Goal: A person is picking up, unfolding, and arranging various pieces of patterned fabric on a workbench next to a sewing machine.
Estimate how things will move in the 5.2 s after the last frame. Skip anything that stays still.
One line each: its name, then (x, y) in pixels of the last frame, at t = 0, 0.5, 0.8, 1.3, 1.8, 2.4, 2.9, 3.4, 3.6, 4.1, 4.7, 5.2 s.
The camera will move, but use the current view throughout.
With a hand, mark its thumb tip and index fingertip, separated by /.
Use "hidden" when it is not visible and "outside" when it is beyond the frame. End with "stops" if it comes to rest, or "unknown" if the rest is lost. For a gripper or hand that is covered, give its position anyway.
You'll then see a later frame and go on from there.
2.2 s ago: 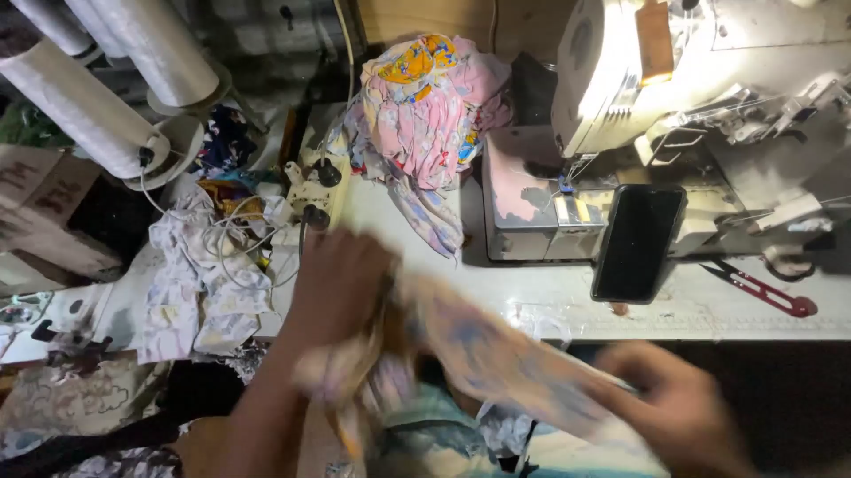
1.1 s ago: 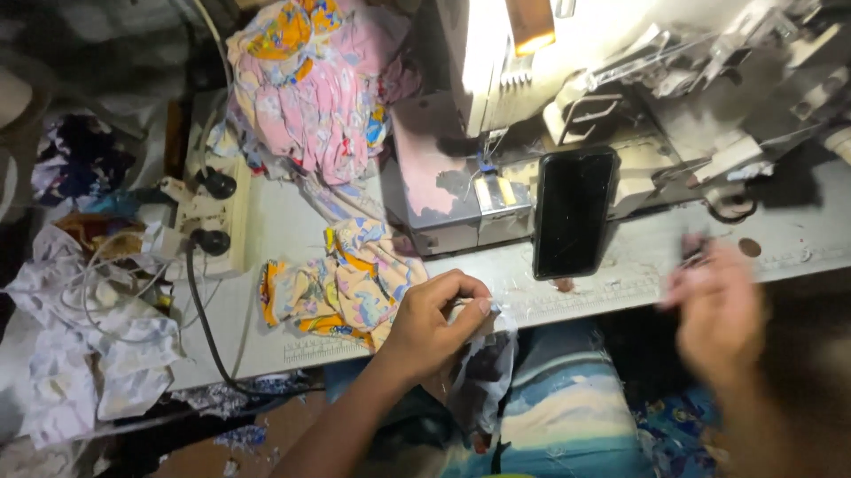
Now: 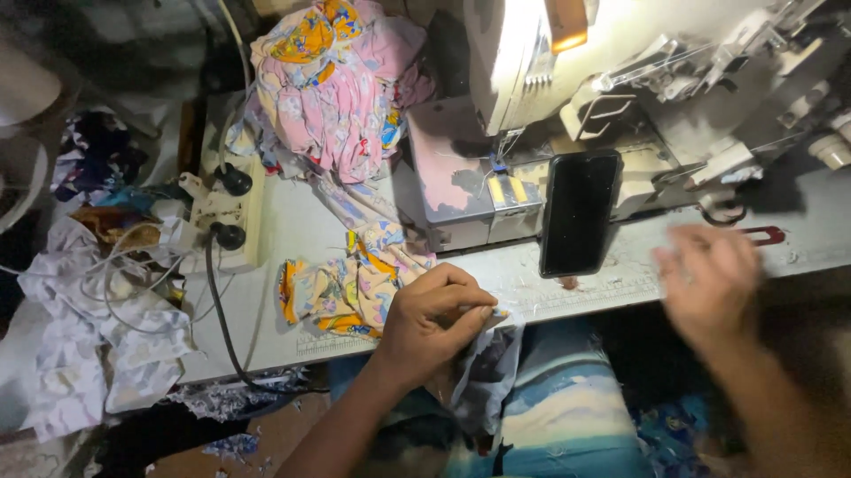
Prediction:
orange dinosaur-print garment: (362, 285) (384, 294) (393, 300) (391, 306) (386, 303) (379, 304) (376, 285) (458, 218) (466, 218) (454, 213) (462, 211) (457, 203)
left hand: (486, 308)/(495, 302) (503, 355)/(468, 354) (424, 318)/(427, 334) (441, 363)/(438, 358) (434, 367)/(432, 344) (439, 378)/(434, 354) (419, 309)/(425, 327) (477, 156)/(452, 167) (468, 157)/(449, 171) (466, 140)/(477, 131) (472, 143)/(470, 102) (471, 132)/(473, 105)
right hand: (657, 249)/(670, 231) (495, 344)/(508, 346) (516, 319)/(500, 331) (499, 354)/(486, 342) (483, 389)/(475, 368) (478, 374)/(468, 350) (477, 331)/(462, 317) (495, 212)/(493, 254) (509, 213)/(500, 255) (514, 213)/(498, 252) (500, 220)/(524, 219) (501, 205)/(506, 184)

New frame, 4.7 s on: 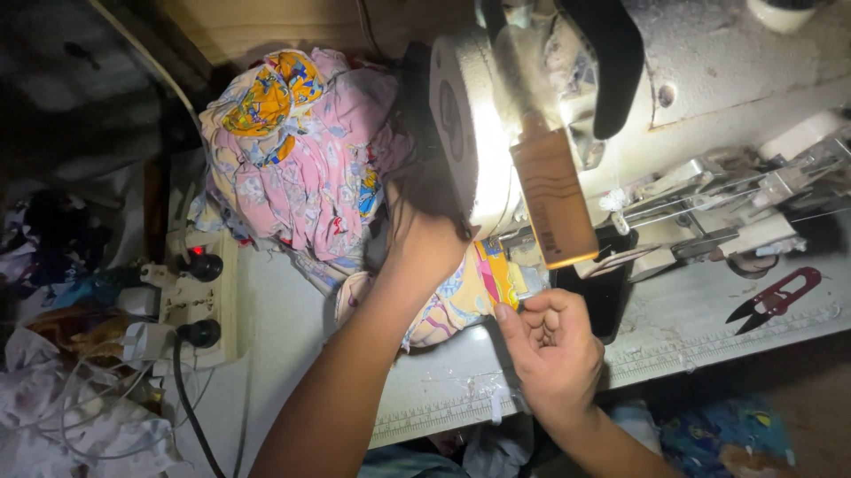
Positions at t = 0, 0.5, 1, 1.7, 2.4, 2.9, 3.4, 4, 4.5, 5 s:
orange dinosaur-print garment: (459, 299) (451, 301) (445, 294) (419, 300) (413, 313) (471, 278) (480, 320) (486, 327) (459, 317) (477, 280)
left hand: (464, 212)/(457, 169) (461, 204)/(462, 174) (448, 216)/(444, 164) (462, 238)/(448, 234) (455, 255)/(456, 243) (485, 299)/(485, 292) (514, 327)/(523, 307) (504, 325)/(500, 317) (476, 290)/(458, 277) (473, 291)/(455, 287)
right hand: (502, 313)/(530, 307) (503, 317)/(506, 290) (502, 311)/(501, 280) (528, 299)/(505, 269) (509, 280)/(504, 291) (484, 299)/(473, 312) (510, 353)/(509, 381) (498, 361)/(495, 353) (499, 367)/(498, 366) (496, 318)/(483, 296)

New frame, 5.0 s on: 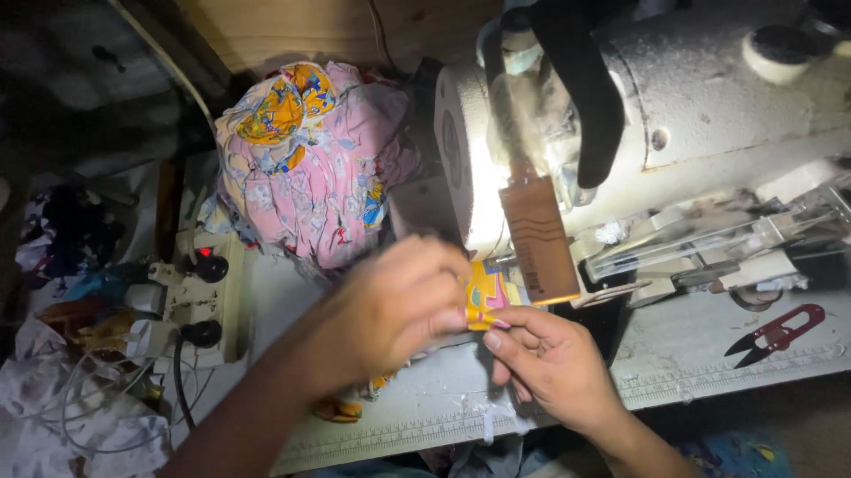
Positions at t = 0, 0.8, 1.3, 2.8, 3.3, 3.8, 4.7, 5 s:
orange dinosaur-print garment: (472, 303) (481, 293) (385, 321) (380, 318) (365, 331) (416, 334) (406, 390) (406, 385)
red thread snips: (777, 335) (777, 335) (777, 335) (777, 335) (777, 335) (777, 335) (453, 305) (441, 303)
left hand: (465, 318)/(449, 311) (486, 341)/(467, 348) (500, 356)/(480, 368) (456, 249)/(453, 253) (474, 260)/(461, 264) (447, 253)/(445, 260) (405, 310)/(400, 323) (401, 311)/(402, 317)
right hand: (491, 340)/(479, 317) (495, 369)/(490, 351) (507, 355)/(495, 339) unknown

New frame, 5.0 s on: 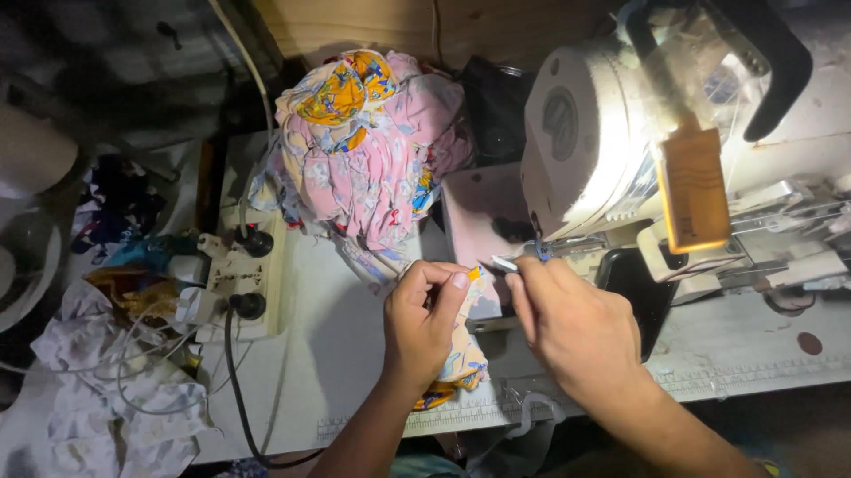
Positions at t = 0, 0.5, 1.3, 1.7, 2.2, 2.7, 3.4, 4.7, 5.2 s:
orange dinosaur-print garment: (460, 348) (423, 318) (425, 350) (468, 342) (462, 344) (439, 345) (436, 349) (444, 348) (435, 358)
red thread snips: (505, 267) (532, 331) (534, 359) (608, 345) (610, 366) (579, 411) (581, 411) (579, 384) (701, 335)
left hand: (459, 277)/(458, 284) (484, 360)/(479, 326) (516, 369)/(514, 360) (475, 334)/(480, 338) (524, 356)/(530, 355) (531, 371)/(529, 391) (534, 380)/(521, 408) (538, 384)/(506, 424) (372, 316)/(392, 303)
right hand: (512, 281)/(521, 269) (494, 333)/(499, 336) (542, 373)/(546, 346) (566, 338)/(555, 333) (568, 359)/(561, 365) (563, 424)/(574, 390) (569, 432)/(570, 394) (575, 412)/(567, 374) (680, 354)/(701, 313)

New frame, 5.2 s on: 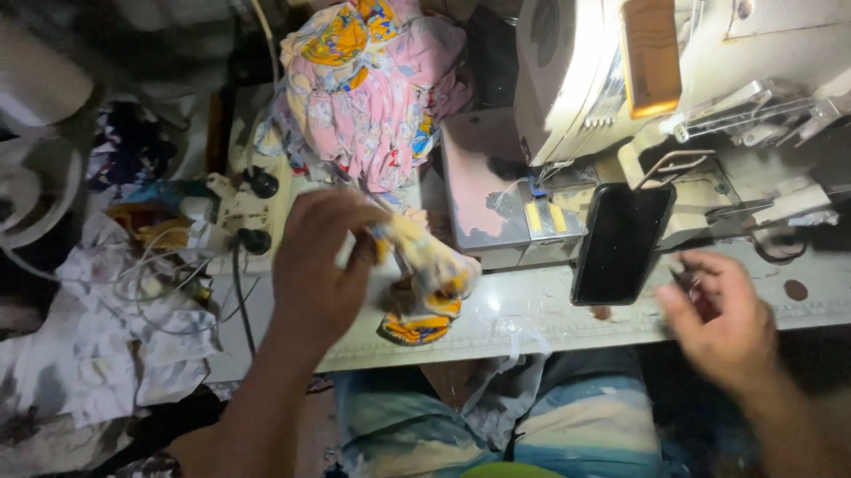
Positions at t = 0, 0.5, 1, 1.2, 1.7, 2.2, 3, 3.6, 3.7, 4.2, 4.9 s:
orange dinosaur-print garment: (423, 272) (348, 284) outside (347, 461) (427, 314) (452, 321) (447, 337) (458, 344) (460, 344) (447, 361) (447, 370)
red thread snips: (687, 279) (740, 268) stops
left hand: (365, 231)/(383, 218) (237, 139)/(288, 68) (293, 345)/(268, 390) (242, 372)/(236, 358) (474, 356)/(467, 360) (516, 382)/(499, 367) (526, 407)/(517, 398) (496, 374)/(509, 353) (515, 395)/(525, 365) (508, 475)/(491, 388) (439, 416)/(442, 403)
right hand: (665, 294)/(689, 257) (608, 351)/(621, 314) outside/(424, 432) outside (519, 328)/(517, 329) (545, 345)/(541, 340) (550, 404)/(535, 391) (560, 381)/(541, 359) (566, 383)/(549, 361) (532, 423)/(536, 388) (534, 413)/(528, 390)

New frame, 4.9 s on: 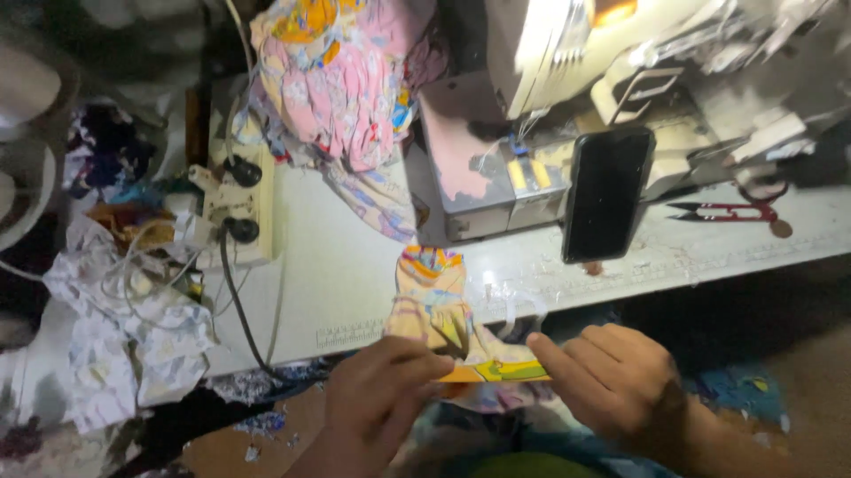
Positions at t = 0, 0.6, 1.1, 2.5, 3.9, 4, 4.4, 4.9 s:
orange dinosaur-print garment: (445, 329) (477, 245) (475, 243) (438, 202) (404, 278) (370, 315) (459, 293) (449, 243)
left hand: (442, 374)/(444, 362) (496, 144)/(475, 150) (496, 143)/(481, 129) (386, 229)/(399, 236) (488, 347)/(367, 243) (484, 302)/(407, 208) (394, 409)/(385, 397) (352, 343)/(349, 338)
right hand: (536, 363)/(528, 342) (531, 223)/(516, 248) (528, 246)/(514, 257) (468, 224)/(429, 211) (380, 274)/(452, 264) (356, 392)/(377, 346) (543, 220)/(544, 225) (540, 207)/(514, 215)

